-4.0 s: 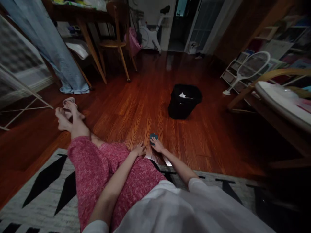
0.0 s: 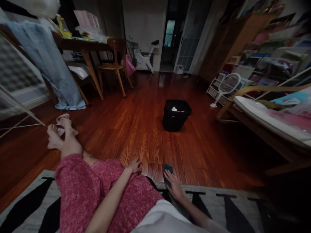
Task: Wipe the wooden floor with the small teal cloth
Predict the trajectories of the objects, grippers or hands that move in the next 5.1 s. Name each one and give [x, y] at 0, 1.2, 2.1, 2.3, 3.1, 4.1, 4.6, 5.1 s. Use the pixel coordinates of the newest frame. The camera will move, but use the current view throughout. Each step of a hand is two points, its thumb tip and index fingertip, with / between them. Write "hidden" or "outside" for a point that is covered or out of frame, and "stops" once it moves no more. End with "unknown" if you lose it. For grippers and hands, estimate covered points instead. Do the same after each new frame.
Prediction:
small teal cloth: [168, 172] [168, 158] [184, 157] [186, 153] [196, 166] [171, 167] [167, 160] [160, 151]
left hand: [141, 169]/[141, 162] [140, 168]/[140, 161] [140, 170]/[139, 163] [139, 170]/[139, 163] [139, 169]/[139, 163] [150, 174]/[153, 167] [149, 175]/[152, 164] [145, 172]/[145, 162]
right hand: [168, 184]/[163, 173] [164, 164]/[163, 156] [179, 161]/[180, 154] [181, 156]/[183, 150] [186, 167]/[192, 161] [166, 176]/[166, 167] [160, 166]/[162, 158] [154, 156]/[155, 150]

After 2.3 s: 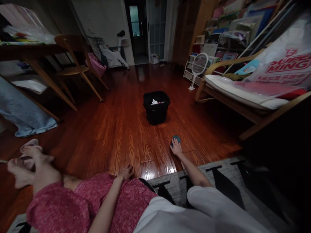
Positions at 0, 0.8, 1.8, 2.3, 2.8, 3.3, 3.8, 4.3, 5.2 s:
small teal cloth: [175, 141] [186, 151] [164, 159] [159, 154] [150, 148] [142, 158] [148, 164] [154, 143] [169, 136]
left hand: [133, 173]/[132, 167] [133, 173]/[132, 166] [145, 174]/[146, 165] [143, 176]/[144, 164] [138, 174]/[137, 164] [136, 172]/[135, 163] [129, 169]/[127, 161] [130, 170]/[129, 161] [131, 171]/[131, 163]
right hand: [171, 146]/[172, 139] [177, 155]/[182, 147] [161, 170]/[159, 161] [154, 162]/[154, 154] [145, 155]/[145, 148] [140, 170]/[137, 161] [151, 176]/[145, 168] [147, 148]/[149, 141] [166, 140]/[166, 135]

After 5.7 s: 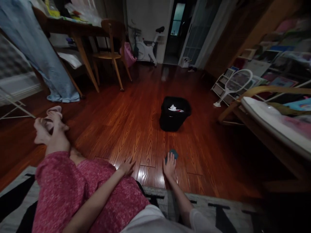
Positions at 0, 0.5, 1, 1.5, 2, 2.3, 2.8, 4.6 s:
small teal cloth: [172, 155] [196, 162] [191, 151] [159, 157] [202, 172] [163, 158] [186, 161] [154, 133]
left hand: [132, 170]/[136, 160] [139, 173]/[147, 161] [144, 176]/[148, 157] [144, 176]/[148, 157] [145, 174]/[148, 156] [146, 174]/[148, 157] [138, 165]/[137, 156] [144, 180]/[148, 160]
right hand: [164, 159]/[168, 152] [189, 165]/[191, 159] [184, 150]/[189, 146] [156, 168]/[155, 159] [193, 169]/[201, 167] [156, 165]/[159, 157] [182, 169]/[181, 160] [151, 139]/[150, 134]

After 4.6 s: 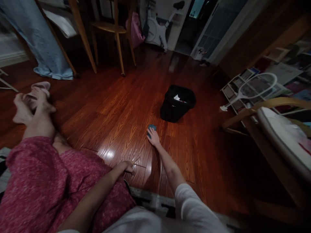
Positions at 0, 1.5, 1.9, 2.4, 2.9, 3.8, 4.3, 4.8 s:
small teal cloth: [152, 129] [173, 167] [145, 162] [182, 178] [138, 161] [139, 158] [182, 173] [152, 162]
left hand: [133, 178]/[140, 156] [133, 168]/[139, 154] [128, 168]/[132, 152] [126, 169]/[130, 152] [124, 166]/[127, 151] stops
right hand: [147, 136]/[147, 129] [164, 166]/[171, 160] [139, 174]/[139, 163] [173, 174]/[181, 171] [133, 173]/[132, 163] [131, 166]/[134, 156] [173, 173]/[176, 166] [141, 166]/[148, 158]

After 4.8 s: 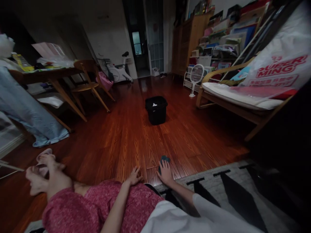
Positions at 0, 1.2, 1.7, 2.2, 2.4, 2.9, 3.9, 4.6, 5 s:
small teal cloth: [165, 162] [190, 155] [218, 156] [213, 145] [211, 140] [173, 132] [240, 153] [241, 156] [237, 154]
left hand: [144, 178]/[139, 167] [156, 185]/[160, 171] [159, 182]/[161, 169] [174, 181]/[169, 159] [176, 183]/[169, 159] [175, 180]/[169, 157] [175, 180]/[169, 157] [174, 180]/[169, 157] [179, 180]/[175, 155]
right hand: [158, 170]/[160, 161] [183, 159]/[186, 152] [208, 155]/[214, 151] [205, 148]/[209, 143] [203, 140]/[208, 138] [170, 137]/[170, 132] [227, 150]/[236, 150] [231, 152]/[243, 154] [227, 150]/[238, 151]

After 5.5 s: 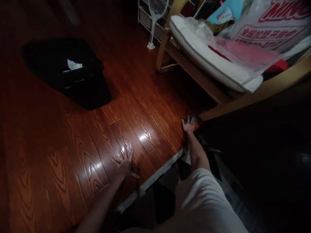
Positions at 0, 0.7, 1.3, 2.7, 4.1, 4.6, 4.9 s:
small teal cloth: [190, 120] [190, 115] [136, 98] [145, 136] [107, 176] [145, 149] [99, 176]
left hand: [136, 179]/[132, 148] [136, 180]/[132, 149] [137, 178]/[131, 149] [141, 178]/[133, 146] [93, 210]/[90, 183] [79, 219]/[69, 195] [81, 215]/[72, 193]
right hand: [183, 120]/[189, 117] [183, 113]/[189, 110] [130, 105]/[132, 98] [141, 143]/[139, 133] [110, 189]/[102, 178] [134, 157]/[139, 146] [98, 191]/[92, 178]

